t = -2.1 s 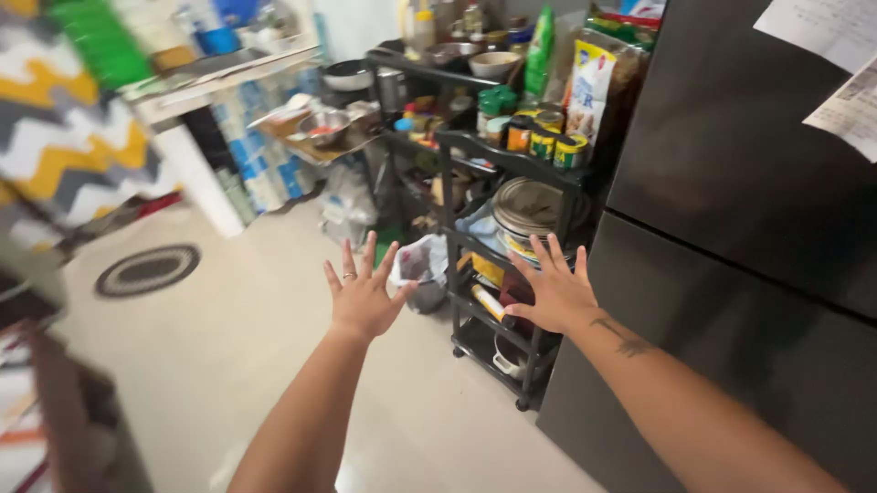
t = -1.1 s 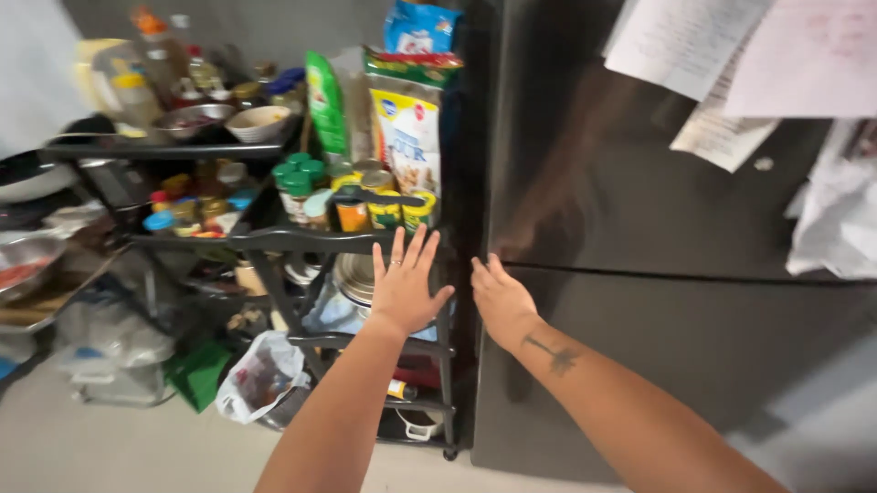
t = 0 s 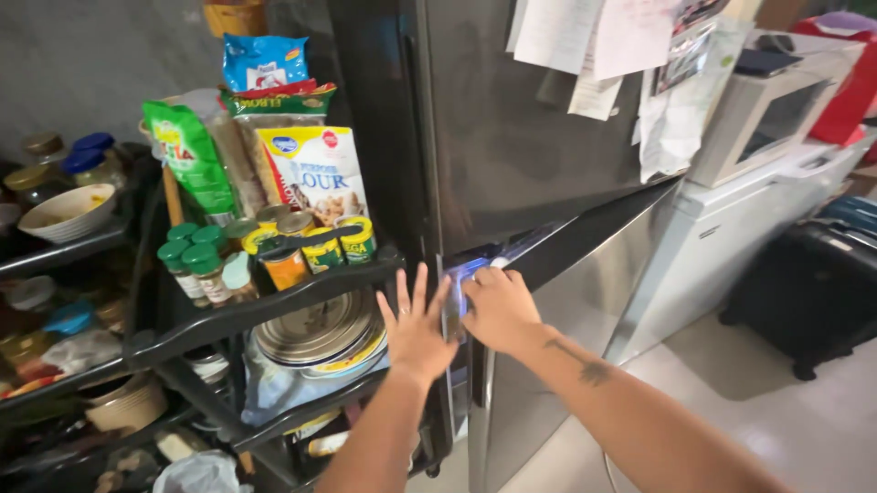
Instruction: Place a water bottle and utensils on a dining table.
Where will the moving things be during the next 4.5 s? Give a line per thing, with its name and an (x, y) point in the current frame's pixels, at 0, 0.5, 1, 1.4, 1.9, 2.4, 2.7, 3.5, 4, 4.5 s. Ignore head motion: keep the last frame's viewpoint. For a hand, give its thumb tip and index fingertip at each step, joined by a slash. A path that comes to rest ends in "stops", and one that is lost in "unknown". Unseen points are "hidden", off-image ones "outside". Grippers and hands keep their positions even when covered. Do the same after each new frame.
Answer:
dark gray lower refrigerator door: (575, 322) (607, 357) (655, 374) (743, 326) (743, 326) (743, 326) (743, 326) (743, 326) (743, 326) (704, 373)
clear plastic water pitcher: hidden (499, 277) (499, 277) (499, 277) (499, 277) (499, 277) (513, 285) (572, 302) (610, 350) (672, 378)
white round pitcher lid: hidden hidden hidden hidden hidden hidden hidden (558, 289) (578, 293) (578, 267)
left hand: (460, 335)/(447, 277) (492, 356)/(477, 305) (510, 372)/(498, 322) (506, 356)/(485, 311) (492, 328)/(476, 290) (493, 319)/(483, 278) (500, 314)/(489, 271) (565, 354)/(529, 298) (601, 356)/(553, 298) (618, 336)/(565, 302)
right hand: (466, 314)/(466, 292) (564, 354)/(574, 295) (622, 371)/(625, 310) (513, 371)/(520, 311) (490, 331)/(499, 284) (505, 279)/(525, 270) (512, 273)/(523, 274) (576, 307)/(575, 305) (603, 322)/(605, 316) (694, 291)/(670, 272)

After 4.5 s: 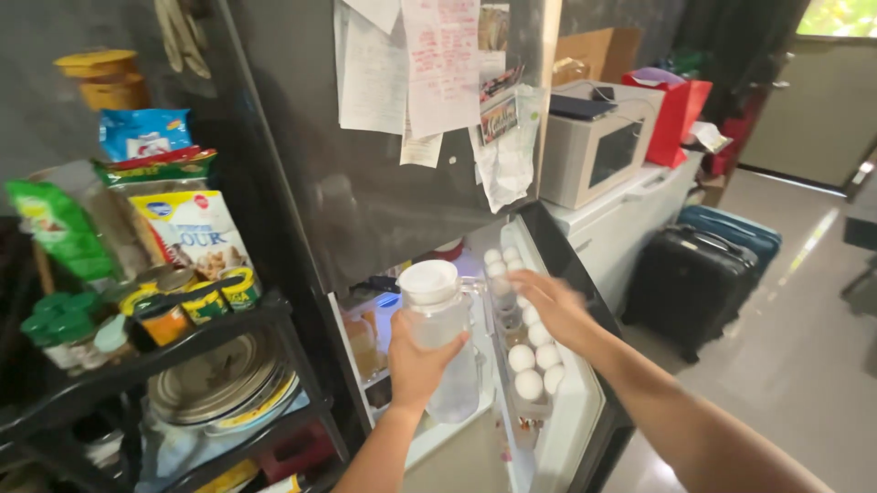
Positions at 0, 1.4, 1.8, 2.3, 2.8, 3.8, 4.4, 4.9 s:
dark gray lower refrigerator door: (562, 363) (382, 368) hidden hidden hidden hidden hidden hidden
clear plastic water pitcher: (443, 349) outside outside outside hidden hidden hidden hidden
white round pitcher lid: (429, 281) outside outside hidden hidden hidden hidden hidden
left hand: (465, 335)/(423, 312) outside outside unknown
right hand: (522, 290)/(509, 277) (8, 470)/(58, 478) outside outside unknown

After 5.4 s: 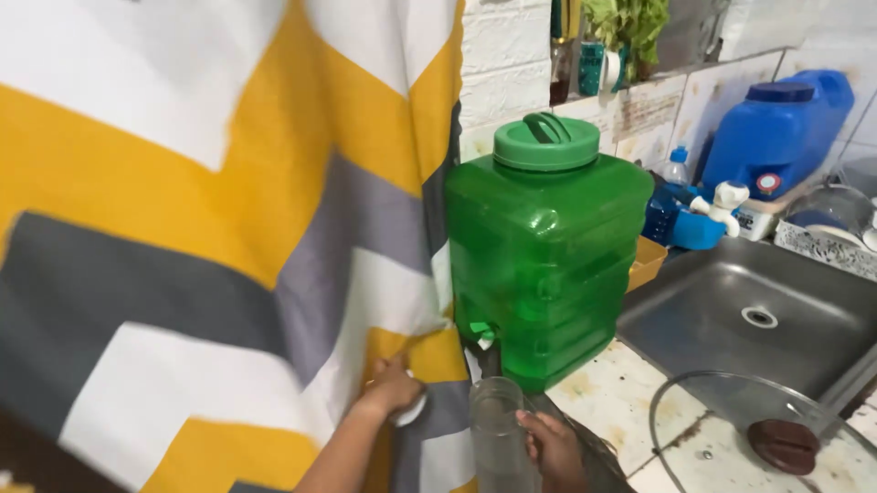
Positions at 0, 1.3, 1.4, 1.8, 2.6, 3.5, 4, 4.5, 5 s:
clear plastic water pitcher: (502, 441) (453, 416) (455, 416) (460, 407) stops
white round pitcher lid: (408, 405) (445, 349) (447, 347) (457, 336) (464, 333) stops
left hand: (423, 388)/(401, 352) (460, 333)/(482, 336) (460, 330)/(482, 333) (472, 321)/(494, 332) (482, 312)/(501, 333) stops
right hand: (521, 414)/(527, 431) (488, 400)/(487, 421) (489, 397)/(489, 419) (499, 391)/(497, 412) stops

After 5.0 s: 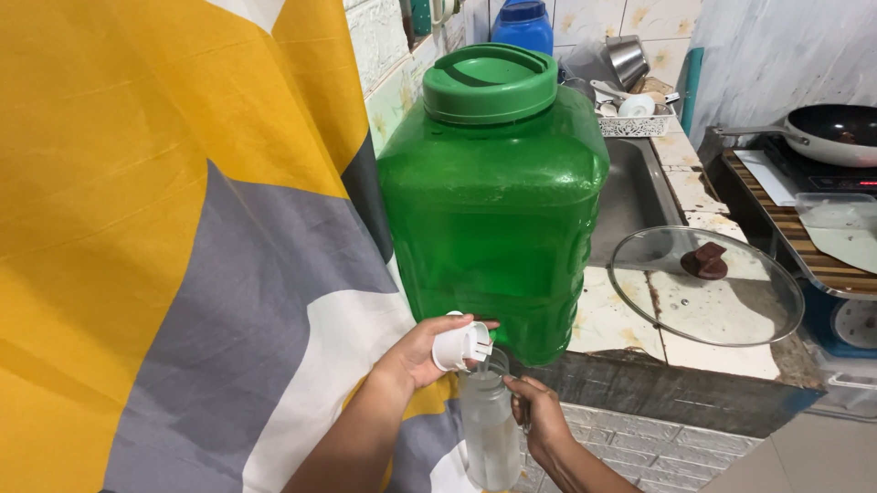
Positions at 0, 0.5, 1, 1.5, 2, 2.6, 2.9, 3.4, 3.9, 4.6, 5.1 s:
clear plastic water pitcher: (489, 422) (489, 426) (489, 427) (488, 427) (488, 427) (489, 426) (488, 427) (486, 425) (487, 425) (488, 426) (511, 433)
white round pitcher lid: (460, 346) (459, 346) (460, 345) (461, 346) (462, 347) (460, 347) (460, 347) (459, 347) (459, 347) (451, 363) (505, 374)
left hand: (468, 314)/(493, 323) (466, 314)/(490, 322) (467, 313)/(492, 321) (468, 312)/(492, 322) (469, 316)/(493, 322) (469, 315)/(494, 322) (469, 315)/(495, 323) (467, 316)/(491, 323) (468, 314)/(492, 322) (471, 341)/(481, 333) (530, 376)/(522, 354)
right hand: (508, 379)/(523, 395) (506, 381)/(521, 397) (506, 382)/(520, 398) (507, 382)/(520, 400) (507, 381)/(520, 398) (507, 380)/(520, 397) (506, 382)/(519, 398) (506, 382)/(519, 400) (506, 382)/(518, 398) (508, 383)/(521, 397) (542, 397)/(559, 413)

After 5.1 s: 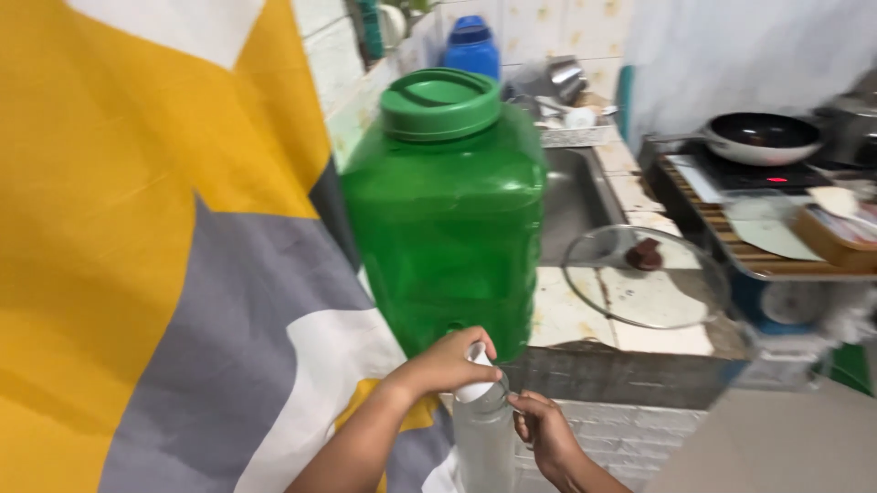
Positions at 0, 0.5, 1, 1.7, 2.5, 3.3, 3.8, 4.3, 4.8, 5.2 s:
clear plastic water pitcher: (484, 435) (607, 438) (788, 449) outside outside hidden hidden hidden hidden hidden
white round pitcher lid: (474, 377) (617, 372) (793, 375) outside outside hidden hidden hidden hidden hidden
left hand: (498, 376)/(490, 356) (656, 371)/(633, 362) (856, 371)/(834, 380) outside outside unknown
right hand: (511, 397)/(528, 411) (651, 406)/(676, 431) (857, 429)/outside outside outside unknown

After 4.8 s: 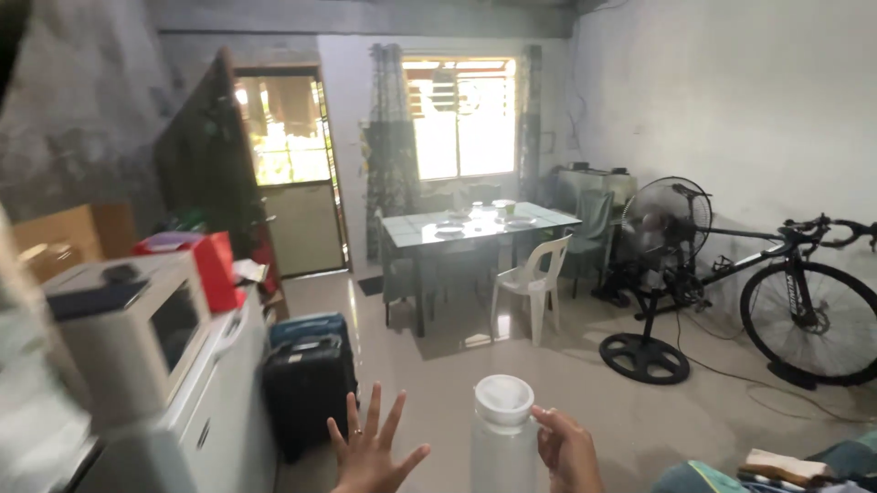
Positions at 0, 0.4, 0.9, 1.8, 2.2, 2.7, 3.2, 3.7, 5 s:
clear plastic water pitcher: (503, 448) (480, 393) (484, 320) (485, 253) (488, 233) (481, 225) (484, 217) stops
white round pitcher lid: (503, 396) (482, 342) (484, 286) (489, 230) (490, 213) stops
left hand: (427, 453)/(401, 396) (426, 381)/(409, 344) (450, 305)/(436, 281) (457, 247)/(449, 231) (466, 233)/(458, 220) (467, 221)/(460, 209) (484, 217)/(478, 204) (490, 211)/(485, 206) (488, 217)/(484, 211)
right hand: (541, 408)/(541, 415) (512, 355)/(509, 361) (503, 291)/(508, 298) (503, 233)/(504, 237) (501, 216)/(507, 220) (495, 209)/(498, 212) (495, 206)/(499, 209) (496, 208)/(498, 209) (492, 213)/(495, 216)

